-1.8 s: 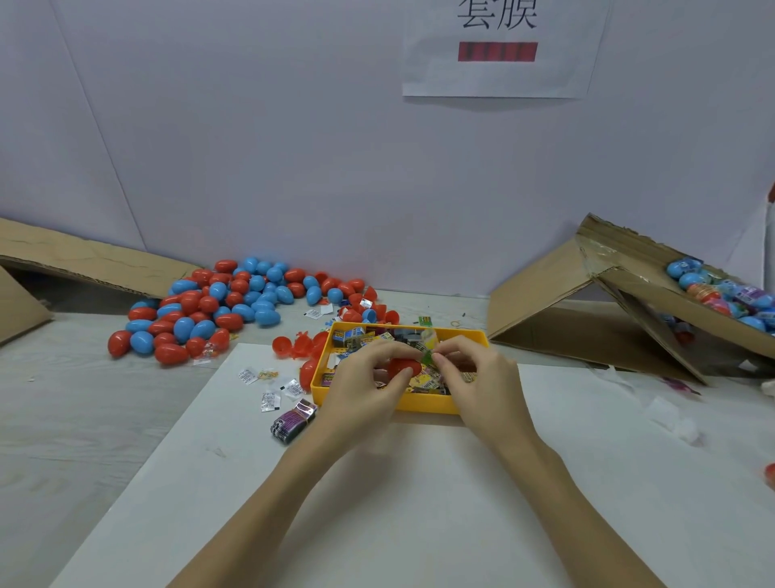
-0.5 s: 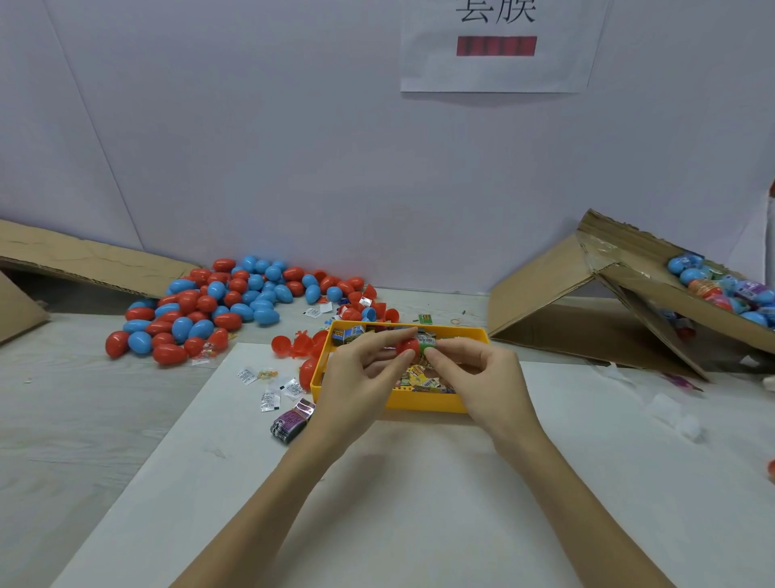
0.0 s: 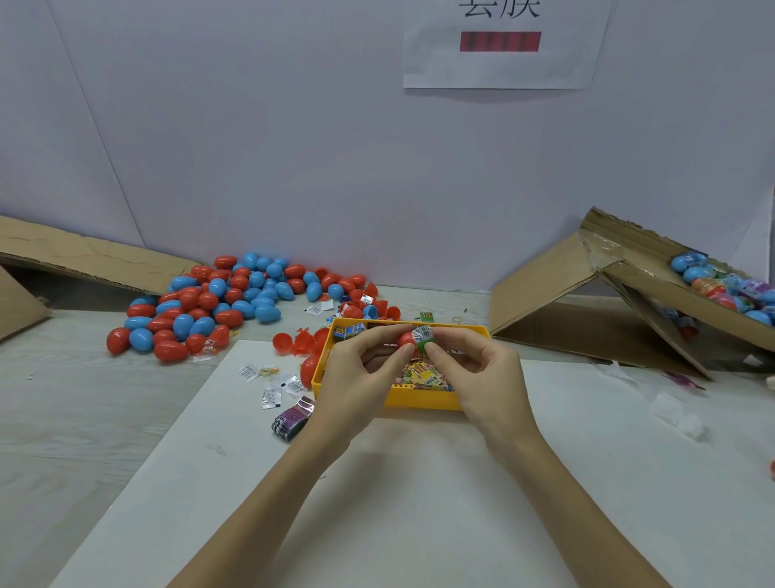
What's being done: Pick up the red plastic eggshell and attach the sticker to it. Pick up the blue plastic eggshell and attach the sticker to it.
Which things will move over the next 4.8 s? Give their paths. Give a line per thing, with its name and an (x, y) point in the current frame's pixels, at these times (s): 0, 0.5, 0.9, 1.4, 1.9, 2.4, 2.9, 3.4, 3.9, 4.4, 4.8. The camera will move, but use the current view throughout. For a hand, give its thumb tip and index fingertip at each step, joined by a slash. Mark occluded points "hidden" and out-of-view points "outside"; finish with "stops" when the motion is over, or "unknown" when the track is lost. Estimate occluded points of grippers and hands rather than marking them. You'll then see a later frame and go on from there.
red plastic egg: (411, 342) (412, 333) (421, 345) (422, 358) (409, 353) (564, 316) (749, 272) hidden hidden hidden hidden
green printed sticker sleeve: (423, 338) (425, 336) (420, 355) (422, 353) (515, 328) (620, 300) (737, 269) hidden hidden hidden hidden
blue plastic egg: (268, 314) (268, 314) (268, 314) (268, 314) (268, 314) (268, 314) (268, 314) (283, 289) (294, 287) (425, 345) (425, 341)
left hand: (410, 347)/(412, 324) (419, 345)/(414, 309) (407, 340)/(421, 320) (408, 339)/(424, 327) (413, 359)/(422, 324) (418, 375)/(429, 341) (407, 361)/(407, 349) (283, 302)/(286, 296) (300, 290)/(303, 279) (415, 334)/(426, 325) (421, 355)/(428, 321)
right hand: (430, 345)/(429, 328) (432, 340)/(421, 332) (419, 335)/(398, 341) (420, 333)/(402, 341) (410, 340)/(402, 346) (410, 353)/(415, 353) (578, 247)/(560, 248) (474, 326)/(455, 323) (473, 328)/(454, 326) (429, 351)/(423, 327) (444, 334)/(430, 336)

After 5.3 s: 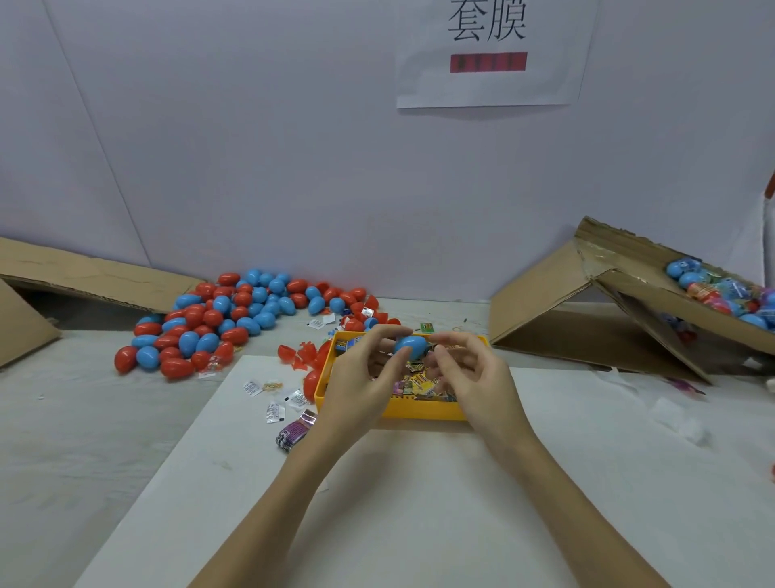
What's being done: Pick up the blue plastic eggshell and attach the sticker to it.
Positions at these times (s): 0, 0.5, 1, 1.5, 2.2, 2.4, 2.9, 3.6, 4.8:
blue plastic egg: (411, 348) (378, 339) (377, 345) (394, 370) (400, 359) (407, 357) (411, 350) (414, 355) (423, 350)
pink printed sticker sleeve: hidden hidden (413, 369) (415, 363) (431, 360) (431, 359) (429, 350) (426, 356) (427, 359)
left hand: (407, 347)/(410, 333) (363, 318)/(382, 332) (385, 331)/(380, 326) (409, 376)/(422, 343) (418, 370)/(412, 344) (425, 363)/(416, 335) (410, 352)/(410, 327) (414, 355)/(416, 332) (417, 352)/(427, 325)
right hand: (439, 348)/(431, 340) (403, 383)/(392, 383) (423, 373)/(415, 365) (426, 362)/(428, 354) (444, 350)/(446, 351) (441, 350)/(438, 352) (437, 354)/(436, 344) (432, 354)/(431, 340) (427, 347)/(407, 356)

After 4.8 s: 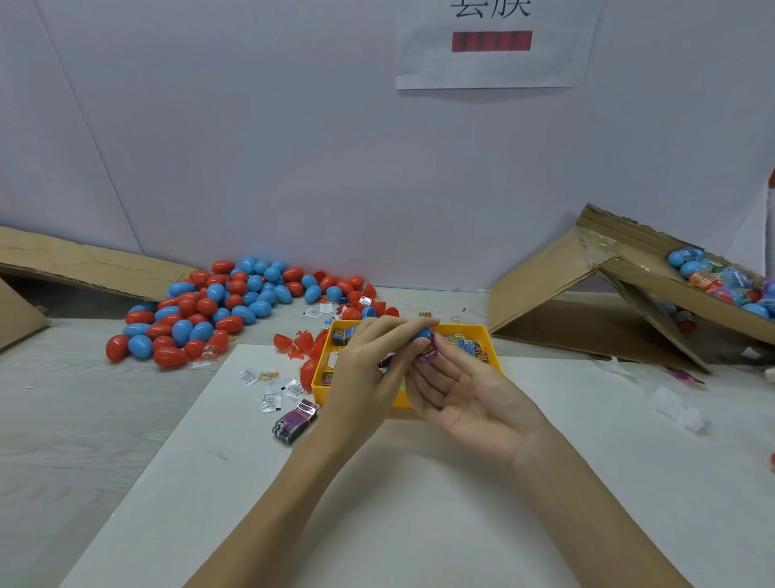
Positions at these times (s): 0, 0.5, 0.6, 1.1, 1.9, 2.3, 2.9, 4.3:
blue plastic egg: (424, 338) (424, 344) (419, 335) (424, 347) (576, 229) (728, 263) hidden hidden
pink printed sticker sleeve: (427, 348) (424, 337) (424, 336) (413, 352) (576, 232) (727, 259) hidden hidden
left hand: (416, 341)/(426, 314) (415, 333)/(428, 311) (425, 344)/(431, 312) (426, 361)/(428, 327) (422, 343)/(414, 322) (379, 341)/(375, 339) (262, 320)/(272, 302) (419, 360)/(413, 328)
right hand: (427, 335)/(406, 345) (425, 327)/(399, 331) (430, 330)/(409, 331) (414, 344)/(424, 332) (574, 215)/(565, 222) (477, 322)/(459, 325) (464, 333)/(445, 338) (426, 346)/(407, 360)

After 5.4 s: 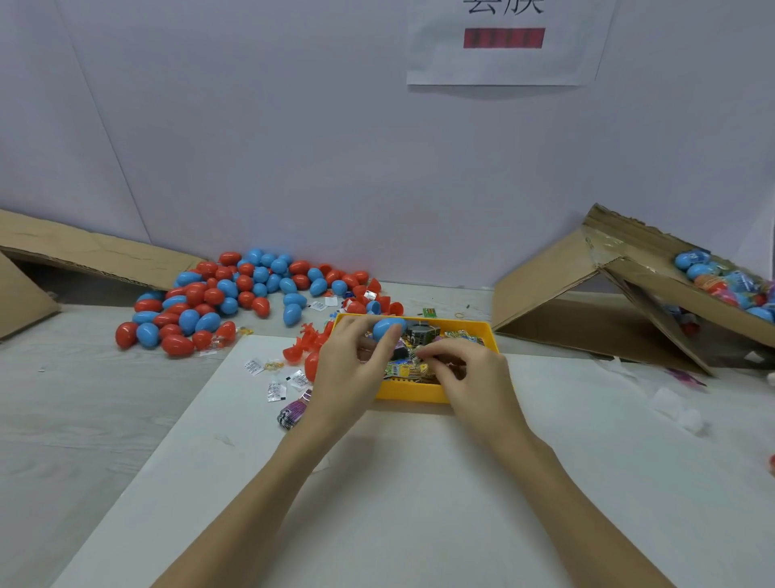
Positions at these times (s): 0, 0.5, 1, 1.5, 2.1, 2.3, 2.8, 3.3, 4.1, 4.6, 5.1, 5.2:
blue plastic egg: (389, 329) (378, 343) (374, 347) (371, 353) (365, 352) (365, 353) (369, 351) (401, 333) (412, 337) stops
blue printed sticker sleeve: hidden hidden hidden (424, 359) (400, 353) (403, 354) (398, 351) (440, 340) (434, 340) (426, 334) stops
left hand: (394, 325)/(396, 318) (410, 332)/(403, 343) (418, 367)/(400, 361) (403, 341)/(397, 353) (411, 363)/(392, 361) (412, 365)/(391, 362) (410, 362)/(398, 352) (408, 340)/(403, 315) (416, 341)/(413, 316) (418, 345)/(417, 315) (410, 340)/(409, 315) (408, 338)/(407, 313)
right hand: (430, 357)/(419, 350) (421, 356)/(421, 350) (441, 356)/(443, 351) (428, 367)/(424, 358) (408, 356)/(408, 347) (419, 353)/(417, 353) (413, 355)/(405, 343) (452, 328)/(445, 340) (444, 329)/(439, 337) (435, 330)/(429, 332) (436, 334)/(435, 321) (436, 334)/(435, 320)

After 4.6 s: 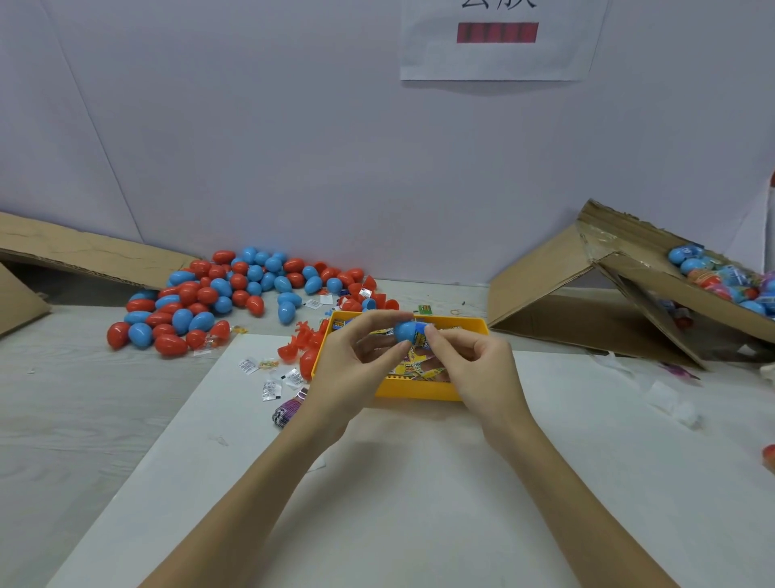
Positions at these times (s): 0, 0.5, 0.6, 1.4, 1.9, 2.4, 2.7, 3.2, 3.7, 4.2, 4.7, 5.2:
blue plastic egg: (409, 332) (408, 330) (408, 330) (410, 330) (412, 332) (416, 339) (421, 337) (422, 342) (416, 349) (422, 343) (425, 339) hidden
blue printed sticker sleeve: (421, 331) (421, 329) (421, 328) (420, 341) (418, 341) (419, 343) (420, 335) (421, 340) (409, 348) (411, 344) (416, 339) hidden
left hand: (413, 342)/(411, 312) (405, 337)/(404, 312) (403, 335)/(402, 310) (414, 339)/(412, 299) (407, 331)/(414, 310) (404, 332)/(418, 316) (423, 345)/(423, 312) (421, 348)/(425, 315) (411, 365)/(419, 328) (413, 363)/(413, 328) (423, 362)/(414, 328) (368, 340)/(362, 337)
right hand: (430, 326)/(424, 329) (431, 330)/(430, 317) (431, 331)/(430, 317) (422, 326)/(406, 327) (418, 324)/(396, 332) (419, 328)/(399, 332) (428, 322)/(406, 329) (430, 323)/(411, 329) (404, 353)/(414, 335) (406, 349)/(424, 327) (418, 342)/(421, 336) (513, 271)/(480, 284)

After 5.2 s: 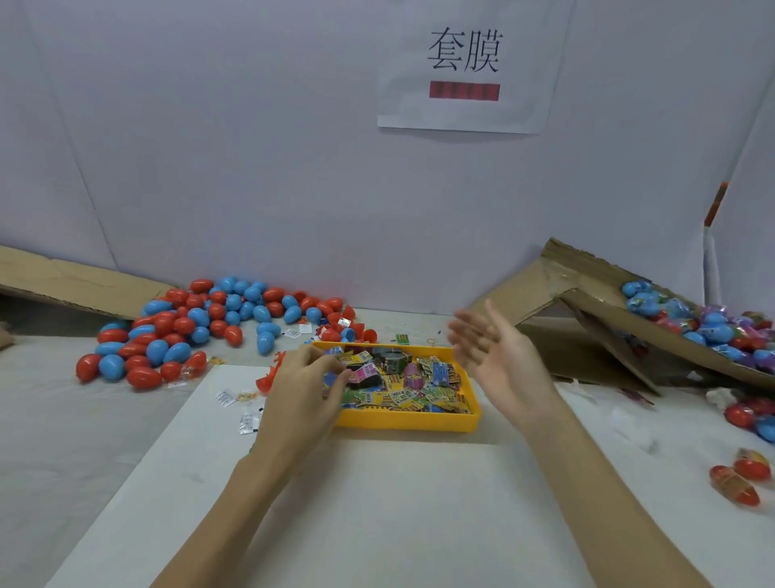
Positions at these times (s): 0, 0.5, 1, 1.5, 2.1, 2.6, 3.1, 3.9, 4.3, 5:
blue plastic egg: (265, 343) (254, 328) (350, 366) (404, 390) (352, 364) (357, 368) (371, 365) (376, 366) (387, 371) (387, 369)
yellow printed sticker sleeve: hidden hidden hidden hidden hidden (396, 380) (395, 381) (412, 365) (410, 368) (399, 363)
left hand: (347, 371)/(342, 368) (276, 340)/(276, 341) (369, 372)/(348, 356) (412, 407)/(408, 367) (354, 364)/(360, 343) (359, 369)/(368, 348) (393, 400)/(389, 372) (379, 367)/(388, 352) (386, 373)/(385, 351) (386, 370)/(384, 347)
right hand: (483, 306)/(454, 318) (446, 349)/(423, 353) (436, 353)/(416, 358) (395, 372)/(401, 367) (389, 389)/(381, 393) (407, 379)/(403, 372) (402, 371)/(403, 369) (424, 353)/(421, 362) (420, 355)/(413, 363) (406, 367)/(404, 345)

